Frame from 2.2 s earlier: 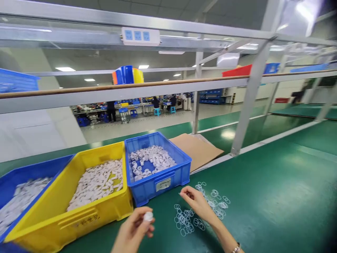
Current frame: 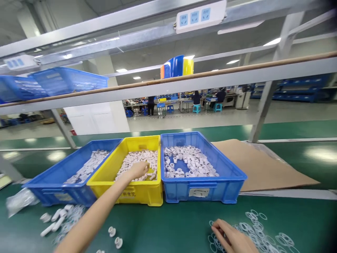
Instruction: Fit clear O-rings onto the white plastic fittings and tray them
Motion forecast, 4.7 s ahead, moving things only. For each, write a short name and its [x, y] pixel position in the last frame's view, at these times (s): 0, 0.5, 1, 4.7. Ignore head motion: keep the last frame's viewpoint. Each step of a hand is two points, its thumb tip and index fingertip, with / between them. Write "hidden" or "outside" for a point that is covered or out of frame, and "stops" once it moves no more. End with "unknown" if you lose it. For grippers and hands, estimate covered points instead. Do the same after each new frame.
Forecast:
white plastic fitting: [100, 252] outside [145, 241] hidden
left hand: [149, 170]/[148, 173] [99, 250]/[97, 243] [152, 227]/[153, 231] [195, 219]/[201, 218]
right hand: [213, 229]/[215, 234] [211, 232]/[212, 234] [211, 232]/[210, 238] [203, 161]/[200, 153]

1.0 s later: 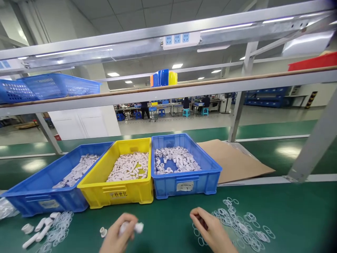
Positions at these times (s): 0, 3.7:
left hand: [143, 215]/[144, 221] [182, 209]/[187, 208]
right hand: [193, 216]/[193, 222] [187, 157]/[184, 151]

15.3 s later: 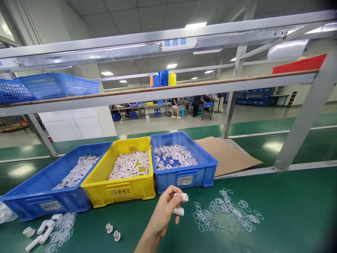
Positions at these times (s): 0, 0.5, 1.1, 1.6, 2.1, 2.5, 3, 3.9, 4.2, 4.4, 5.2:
white plastic fitting: [182, 197] [182, 197] [184, 195] [186, 194] [186, 195] [188, 196] [194, 204] [185, 197] [188, 201] [189, 201] [191, 205]
white plastic tube: [179, 211] [178, 210] [178, 209] [179, 209] [180, 210] [181, 212] [187, 221] [182, 212] [185, 217] [186, 218] [187, 220]
left hand: [183, 191]/[183, 197] [182, 191]/[183, 197] [179, 188]/[182, 199] [181, 189]/[184, 199] [182, 191]/[185, 201] [184, 192]/[186, 202] [191, 199]/[192, 208] [183, 191]/[186, 195] [190, 198]/[191, 202] [190, 200]/[190, 203] [192, 202]/[192, 206]

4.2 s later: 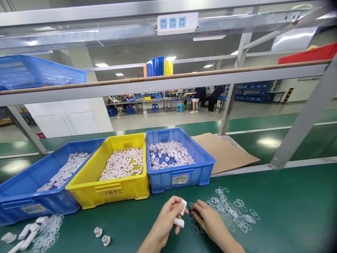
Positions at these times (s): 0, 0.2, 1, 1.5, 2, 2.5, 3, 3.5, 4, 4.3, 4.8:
white plastic fitting: [182, 207] [183, 207] [186, 211] [187, 228] [171, 238] [164, 223] [164, 228] stops
white plastic fitting: [106, 240] [106, 240] [106, 240] [106, 240] [108, 240] [166, 227] [149, 228] [150, 214] [150, 214] [152, 218] [171, 236]
white plastic tube: [179, 223] [180, 223] [181, 225] outside hidden hidden hidden hidden hidden hidden hidden
clear O-ring: hidden hidden hidden hidden hidden hidden hidden [191, 205] [188, 205] [185, 208] [174, 229]
left hand: [185, 202]/[185, 205] [185, 203]/[185, 206] [187, 206]/[187, 209] [169, 231]/[168, 232] [108, 241]/[111, 240] [167, 238]/[168, 231] [150, 236]/[157, 223] [153, 214]/[153, 210] [149, 208]/[151, 207] [151, 211]/[151, 213] [174, 241]/[173, 220]
right hand: [195, 211]/[192, 213] [195, 207]/[194, 211] [193, 207]/[194, 216] [193, 213]/[190, 220] [171, 227]/[171, 229] [169, 221]/[169, 224] [170, 228]/[169, 219] [192, 214]/[192, 218] [188, 206]/[191, 212] [186, 207]/[189, 216] [175, 225]/[177, 233]

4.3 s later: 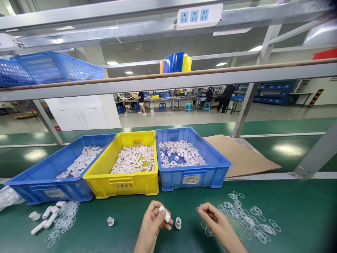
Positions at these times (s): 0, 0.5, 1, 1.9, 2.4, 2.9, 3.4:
white plastic fitting: [165, 214] [184, 235] [180, 226] [204, 212] [202, 215] [204, 242] [197, 235]
white plastic fitting: [111, 221] [111, 221] [111, 221] [111, 222] [176, 220] hidden hidden
clear O-ring: [199, 209] [187, 229] [184, 227] hidden hidden hidden hidden
left hand: [164, 207]/[164, 210] [188, 241]/[186, 220] [182, 225]/[180, 225] [115, 220]/[112, 216] [174, 215]/[177, 219] outside/[204, 241] [190, 232]/[182, 211]
right hand: [201, 208]/[202, 218] [189, 224]/[190, 233] [189, 230]/[189, 238] [206, 209]/[201, 221] [206, 210]/[200, 218] [204, 245]/[206, 249] [198, 236]/[198, 238]

